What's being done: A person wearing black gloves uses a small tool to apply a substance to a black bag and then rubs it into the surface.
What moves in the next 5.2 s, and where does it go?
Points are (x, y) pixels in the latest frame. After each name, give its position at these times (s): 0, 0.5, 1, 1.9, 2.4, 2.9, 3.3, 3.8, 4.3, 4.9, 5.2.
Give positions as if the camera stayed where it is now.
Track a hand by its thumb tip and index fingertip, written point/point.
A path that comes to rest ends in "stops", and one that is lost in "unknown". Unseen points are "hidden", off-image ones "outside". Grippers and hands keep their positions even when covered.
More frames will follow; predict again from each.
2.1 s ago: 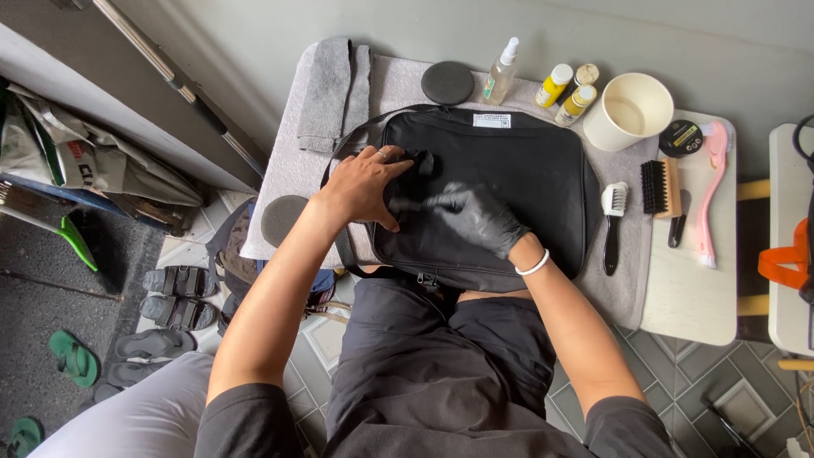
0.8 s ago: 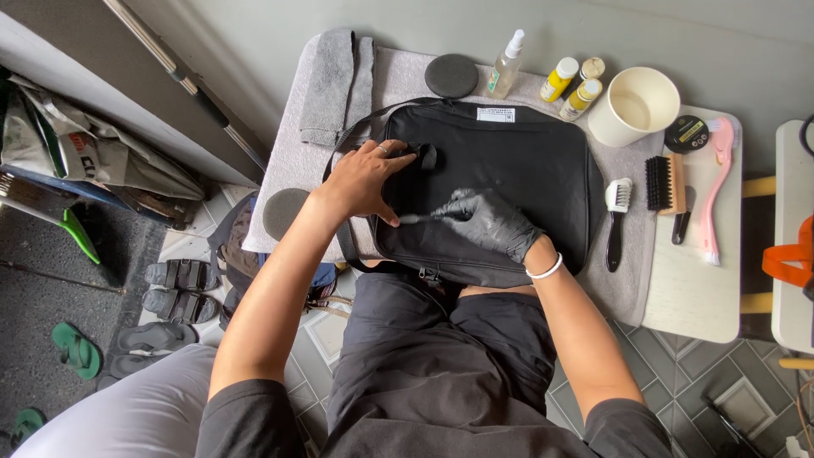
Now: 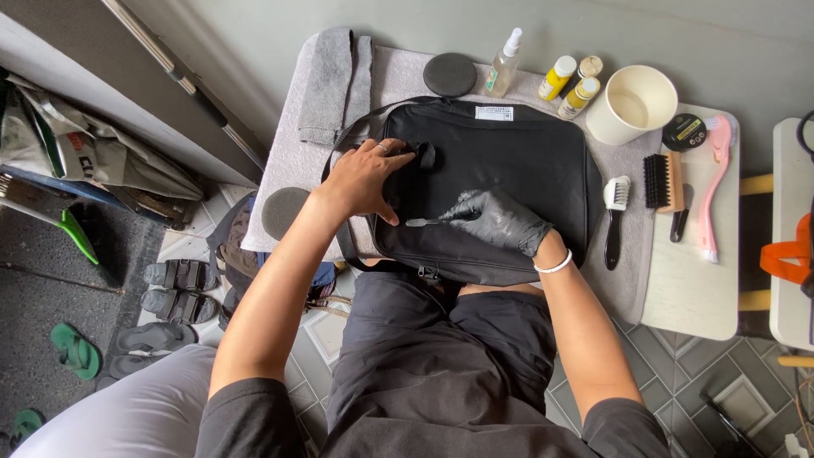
toothbrush with dark handle: (444, 220) (451, 209) (442, 199) (442, 196) (440, 185) (427, 202) (464, 183) (490, 180) (487, 182) (441, 171) (436, 154)
left hand: (392, 229)/(411, 159) (392, 227)/(411, 157) (393, 228)/(411, 156) (393, 227)/(409, 155) (393, 228)/(409, 156) (392, 228)/(409, 156) (395, 228)/(408, 153) (443, 202)/(426, 156) (435, 214)/(425, 222) (420, 223)/(407, 194) (421, 222)/(413, 204)
right hand: (441, 224)/(437, 213) (449, 217)/(445, 206) (444, 208)/(442, 196) (449, 206)/(444, 193) (443, 194)/(442, 182) (426, 208)/(421, 199) (463, 191)/(463, 175) (494, 188)/(493, 178) (491, 187)/(488, 177) (440, 177)/(438, 165) (438, 160)/(431, 151)

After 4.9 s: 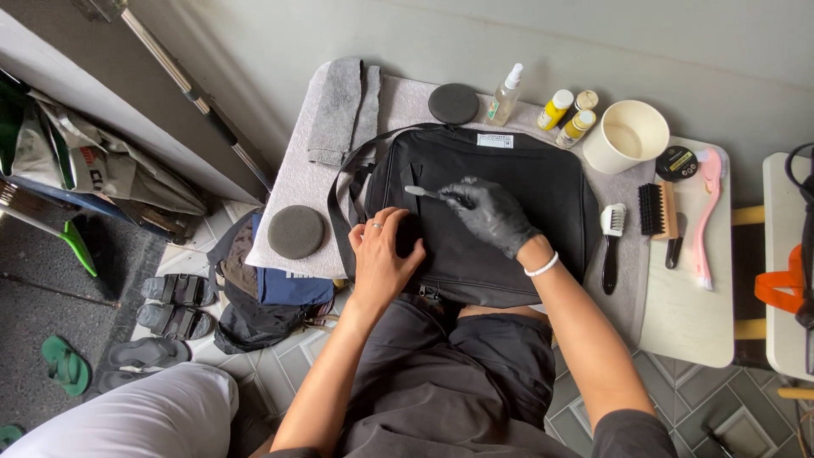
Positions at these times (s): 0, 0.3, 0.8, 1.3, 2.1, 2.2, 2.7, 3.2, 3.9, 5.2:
toothbrush with dark handle: (441, 196) (437, 179) (438, 185) (434, 196) (445, 233) (443, 224) (433, 163) (438, 230) (436, 183) (653, 136)
left hand: (420, 245)/(408, 217) (421, 244)/(413, 226) (417, 237)/(414, 226) (416, 239)/(397, 207) (425, 242)/(396, 212) (425, 245)/(400, 214) (426, 244)/(411, 236) (436, 253)/(398, 231) (437, 260)/(406, 231) (379, 236)/(373, 252)
right hand: (440, 201)/(438, 189) (439, 185)/(432, 176) (438, 192)/(432, 184) (441, 198)/(435, 193) (456, 234)/(441, 232) (456, 224)/(441, 222) (442, 169)/(432, 162) (445, 239)/(435, 233) (443, 187)/(437, 181) (667, 140)/(659, 141)

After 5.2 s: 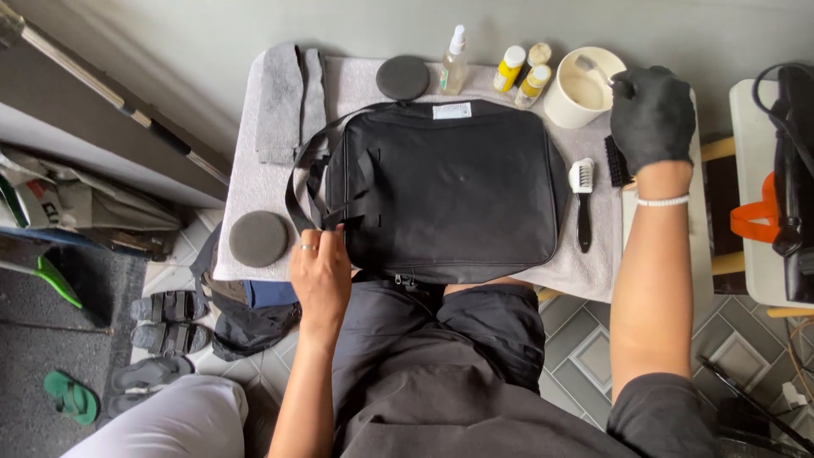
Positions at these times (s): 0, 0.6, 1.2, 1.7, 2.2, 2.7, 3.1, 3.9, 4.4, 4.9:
toothbrush with dark handle: (609, 81) (406, 243) (387, 233) (389, 252) (385, 254) (394, 258) (403, 245) (431, 246) (427, 244) (423, 238)
left hand: (339, 230)/(335, 248) (387, 271)/(344, 213) (387, 281)/(346, 213) stops
right hand: (623, 84)/(616, 85) (412, 242)/(411, 237) (396, 239)/(391, 234) (395, 256)/(387, 250) (391, 257)/(385, 252) (401, 262)/(391, 258) (412, 250)/(399, 243) (448, 253)/(441, 246) (447, 252)/(441, 249) (446, 249)/(431, 239)

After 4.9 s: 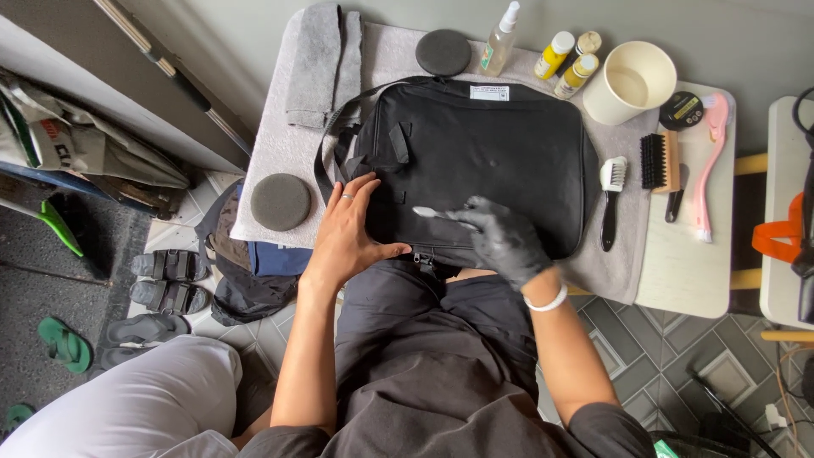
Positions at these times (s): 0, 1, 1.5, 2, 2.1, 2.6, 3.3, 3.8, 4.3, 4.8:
toothbrush with dark handle: (450, 218) (471, 246) (432, 238) (435, 226) (427, 220) (454, 240) (458, 247) (457, 250) (438, 212) (591, 156)
right hand: (472, 231)/(458, 219) (485, 250)/(478, 243) (453, 245)/(438, 238) (453, 236)/(440, 228) (443, 228)/(438, 229) (474, 247)/(469, 237) (466, 257)/(459, 247) (468, 265)/(460, 250) (449, 220)/(442, 223) (596, 160)/(606, 171)

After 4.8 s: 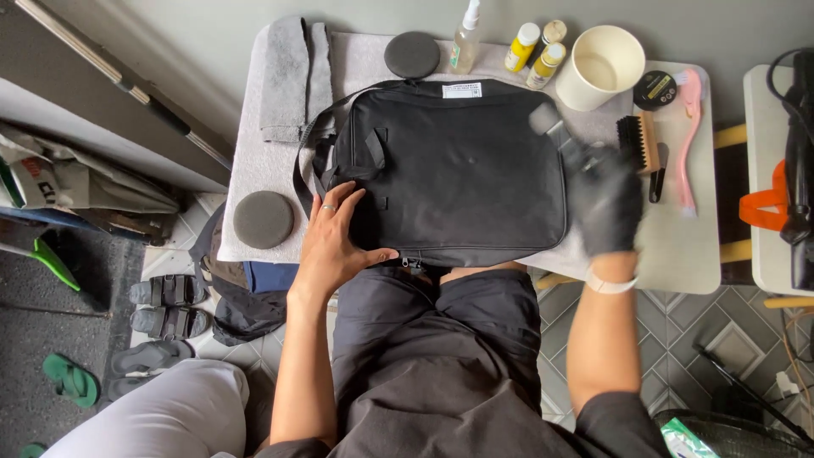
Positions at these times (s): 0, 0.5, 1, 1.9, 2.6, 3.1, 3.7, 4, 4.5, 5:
toothbrush with dark handle: (565, 144) (613, 65) (541, 147) (437, 243) (423, 243) (425, 239) (440, 225) stops
right hand: (569, 147)/(580, 156) (627, 71)/(623, 75) (552, 162)/(535, 159) (443, 258)/(437, 246) (424, 255)/(424, 252) (434, 254)/(431, 240) (465, 235)/(443, 221) (452, 239)/(442, 222) (443, 235)/(455, 218) (438, 237)/(451, 215)

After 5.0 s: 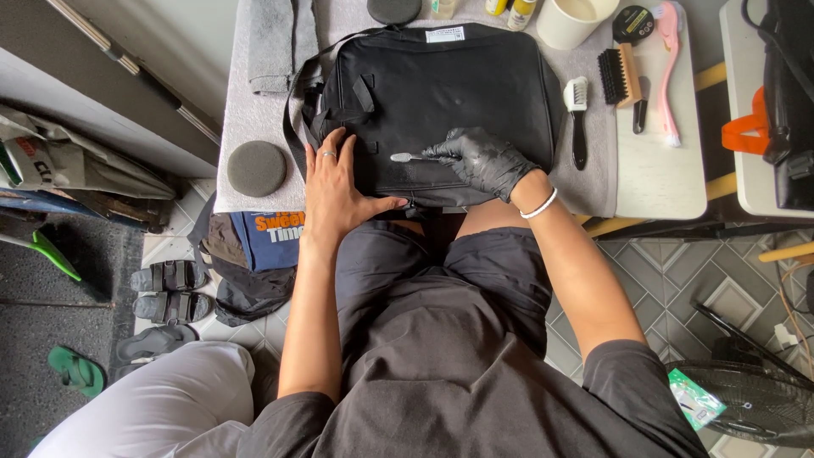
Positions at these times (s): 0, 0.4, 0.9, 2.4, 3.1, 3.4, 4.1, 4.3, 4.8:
right hand: (430, 173)/(442, 154) (429, 170)/(441, 154) (438, 165)/(447, 166) (429, 173)/(440, 153) (428, 174)/(443, 151) (438, 168)/(448, 165) (448, 158)/(456, 163) stops

